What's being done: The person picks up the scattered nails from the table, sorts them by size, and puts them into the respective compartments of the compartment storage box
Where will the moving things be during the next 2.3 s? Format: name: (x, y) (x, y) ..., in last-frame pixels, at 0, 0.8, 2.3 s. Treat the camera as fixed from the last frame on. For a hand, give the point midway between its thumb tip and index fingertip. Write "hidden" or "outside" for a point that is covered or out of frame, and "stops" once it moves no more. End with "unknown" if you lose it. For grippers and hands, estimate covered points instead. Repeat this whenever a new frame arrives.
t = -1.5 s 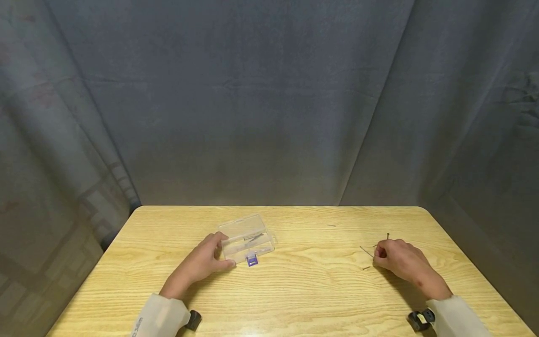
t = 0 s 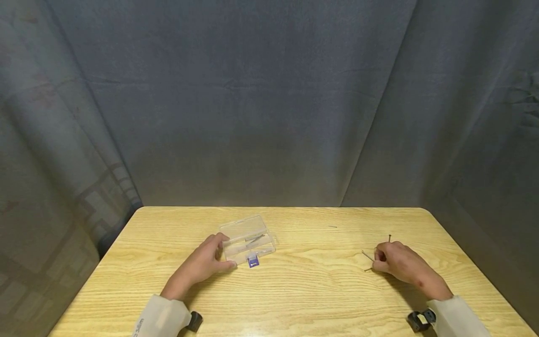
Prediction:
long metal nail: (369, 256) (351, 248) (305, 244)
right hand: (383, 268) (366, 259) (320, 253)

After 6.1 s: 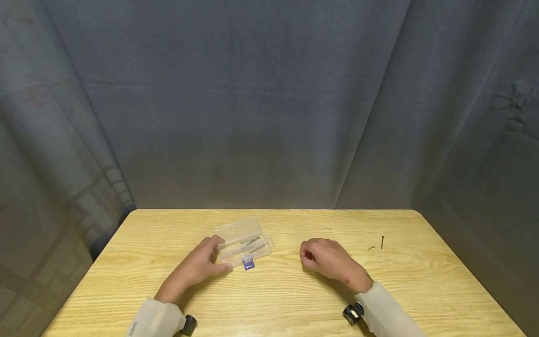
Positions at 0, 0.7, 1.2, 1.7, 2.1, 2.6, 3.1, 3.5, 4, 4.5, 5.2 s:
long dark metal nail: (382, 242) (382, 242) (382, 242) (382, 242) (382, 242) (379, 240) (382, 242) (382, 243) (373, 243) (349, 241) (305, 243)

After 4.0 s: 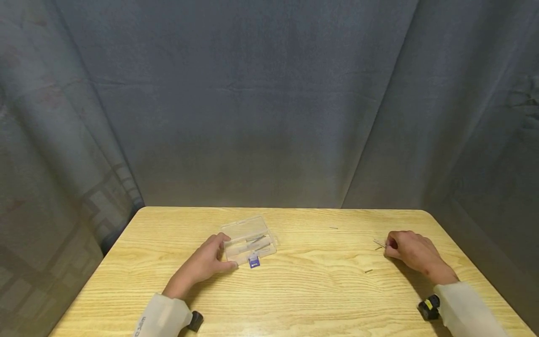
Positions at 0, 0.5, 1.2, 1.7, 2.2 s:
long dark metal nail: (380, 243) (355, 240) (310, 242) (285, 242) (271, 244)
right hand: (394, 252) (370, 248) (323, 248) (298, 248) (284, 247)

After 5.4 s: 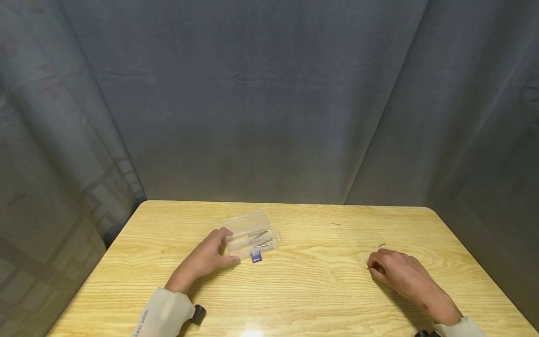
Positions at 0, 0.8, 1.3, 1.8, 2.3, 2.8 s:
short metal nail: (370, 267) (369, 271) (360, 272) (340, 262) (308, 254) (271, 246)
right hand: (376, 273) (377, 280) (369, 277) (348, 265) (313, 256) (276, 248)

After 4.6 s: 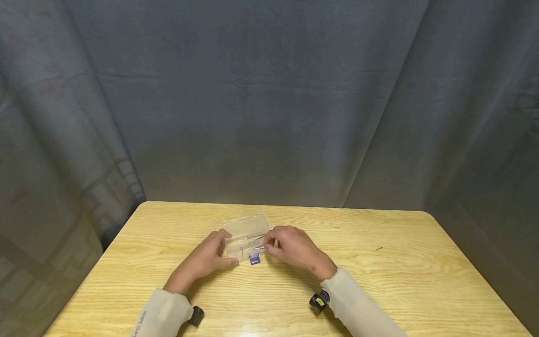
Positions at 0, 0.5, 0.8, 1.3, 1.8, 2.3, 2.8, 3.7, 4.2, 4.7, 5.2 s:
short metal nail: (379, 248) (379, 248) (379, 248) (379, 248) (379, 248) (379, 248) (380, 247) (382, 250) (381, 249) (371, 248) (342, 244)
right hand: (268, 250) (299, 256) (321, 260) (351, 264) (372, 263) (386, 256) (388, 252) (393, 258) (393, 257) (379, 253) (350, 246)

